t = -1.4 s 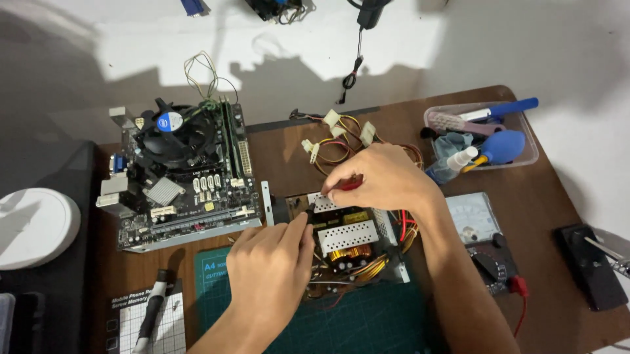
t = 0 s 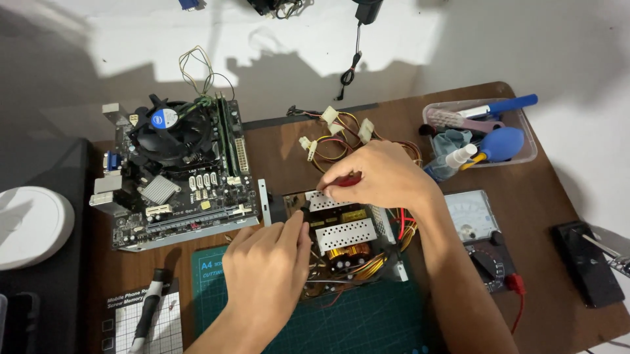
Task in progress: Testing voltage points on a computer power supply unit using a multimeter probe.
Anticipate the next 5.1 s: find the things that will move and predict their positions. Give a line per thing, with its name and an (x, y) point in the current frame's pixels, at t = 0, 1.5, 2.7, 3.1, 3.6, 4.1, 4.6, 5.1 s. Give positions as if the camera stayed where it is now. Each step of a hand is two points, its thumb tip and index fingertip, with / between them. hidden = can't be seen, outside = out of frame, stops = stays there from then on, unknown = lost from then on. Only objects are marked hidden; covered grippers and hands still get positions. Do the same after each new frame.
red multimeter probe: (344, 182) (343, 182) (345, 182) (350, 188) (356, 188) stops
black multimeter probe: (305, 211) (304, 214) (307, 213) (314, 220) (314, 217) (315, 217) (316, 216) (305, 251)
left hand: (303, 226)/(304, 223) (302, 227)/(302, 217) (306, 227)/(306, 220) (312, 230)/(313, 226) (310, 229)/(312, 222) (312, 230)/(312, 223) (313, 230)/(313, 222) (314, 231)/(317, 229)
right hand: (332, 189)/(325, 192) (330, 189)/(321, 192) (331, 189)/(321, 189) (346, 198)/(335, 195) (354, 199)/(340, 199) (350, 197)/(337, 199) (349, 197)/(339, 198) (359, 199)/(343, 203)

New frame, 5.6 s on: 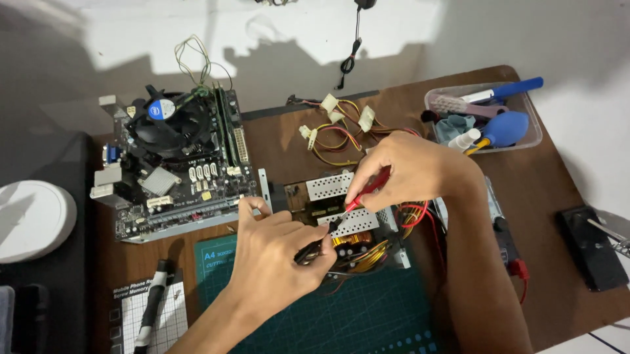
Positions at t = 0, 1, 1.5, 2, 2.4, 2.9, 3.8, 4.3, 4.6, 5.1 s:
red multimeter probe: (368, 189) (368, 193) (366, 193) (365, 195) (362, 193) (360, 195) (359, 193) (354, 193) stops
black multimeter probe: (314, 248) (314, 247) (313, 247) (308, 248) (313, 239) (309, 252) (318, 236) (303, 246) (302, 251) (301, 252)
left hand: (324, 235)/(329, 240) (322, 236)/(326, 241) (320, 235)/(325, 240) (319, 237)/(319, 244) (313, 242)/(311, 254) (315, 241)/(313, 254) (314, 242)/(308, 253) stops
right hand: (366, 204)/(351, 212) (364, 209)/(352, 216) (367, 207)/(351, 214) (367, 206)/(348, 216) (365, 203)/(347, 211) (365, 205)/(344, 216) (359, 201)/(343, 212) (354, 201)/(337, 209) stops

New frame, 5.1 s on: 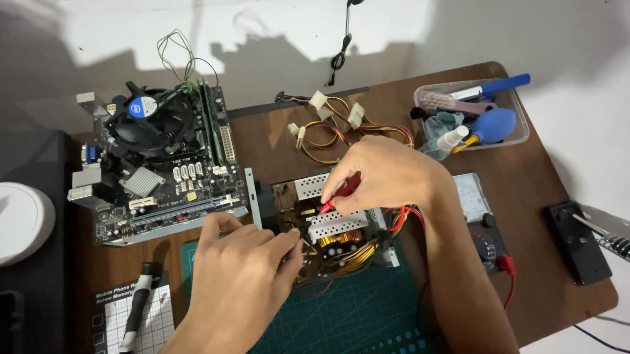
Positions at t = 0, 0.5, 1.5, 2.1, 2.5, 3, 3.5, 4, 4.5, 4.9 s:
red multimeter probe: (342, 194) (340, 177) (338, 173) (338, 171) (337, 174) (339, 170) (337, 170) (336, 170) (336, 170) (342, 171)
black multimeter probe: (288, 253) (298, 210) (297, 205) (296, 204) (296, 206) (292, 211) (295, 204) (294, 204) (295, 203) (301, 201)
left hand: (298, 239)/(293, 249) (298, 225)/(296, 218) (293, 219)/(293, 220) (292, 215)/(289, 232) (295, 214)/(294, 219) (294, 215)/(293, 212) (295, 213)/(291, 217) (294, 213)/(290, 224) (297, 213)/(293, 215) (293, 219)/(299, 210)
right hand: (340, 202)/(325, 209) (338, 185)/(328, 190) (335, 179)/(327, 187) (334, 176)/(326, 185) (334, 177)/(325, 186) (337, 175)/(328, 184) (336, 174)/(329, 184) (333, 176)/(326, 183) (328, 176)/(317, 181) (334, 179)/(324, 186)

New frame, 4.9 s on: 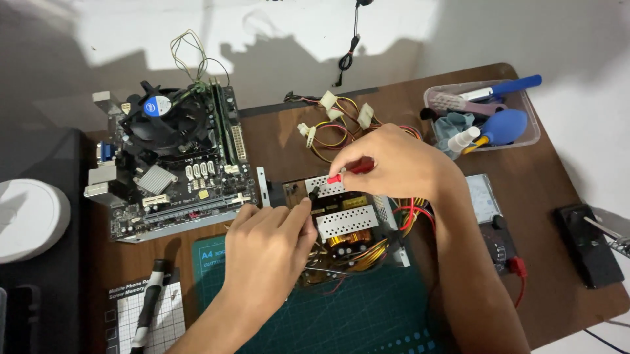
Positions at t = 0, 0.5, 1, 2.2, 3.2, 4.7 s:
black multimeter probe: (312, 200) (309, 199) (312, 197) (312, 197) (315, 199) (301, 221)

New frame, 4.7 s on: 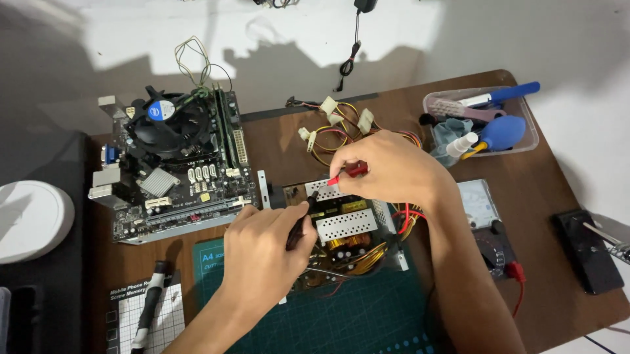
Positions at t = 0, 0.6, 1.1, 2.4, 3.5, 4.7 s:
black multimeter probe: (300, 223) (300, 225) (300, 225) (299, 225) (313, 209) (300, 219)
left hand: (306, 219)/(307, 207) (306, 219)/(305, 213) (305, 218)/(304, 216) (303, 220)/(299, 220) (310, 218)/(315, 207) (304, 215)/(300, 215)

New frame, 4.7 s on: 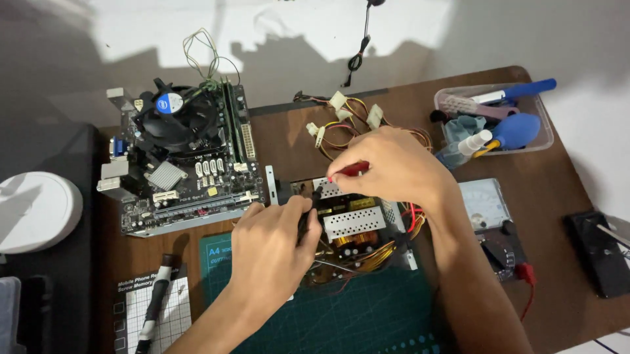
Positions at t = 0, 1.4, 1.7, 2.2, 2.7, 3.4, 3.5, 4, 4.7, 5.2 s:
right hand: (341, 176)/(340, 191) (346, 174)/(357, 189) (342, 175)/(348, 192) (340, 173)/(350, 193) (340, 173)/(349, 194) (342, 173)/(337, 187) (342, 173)/(336, 186) (339, 173)/(332, 184) (349, 179)/(337, 184) (347, 176)/(338, 186)

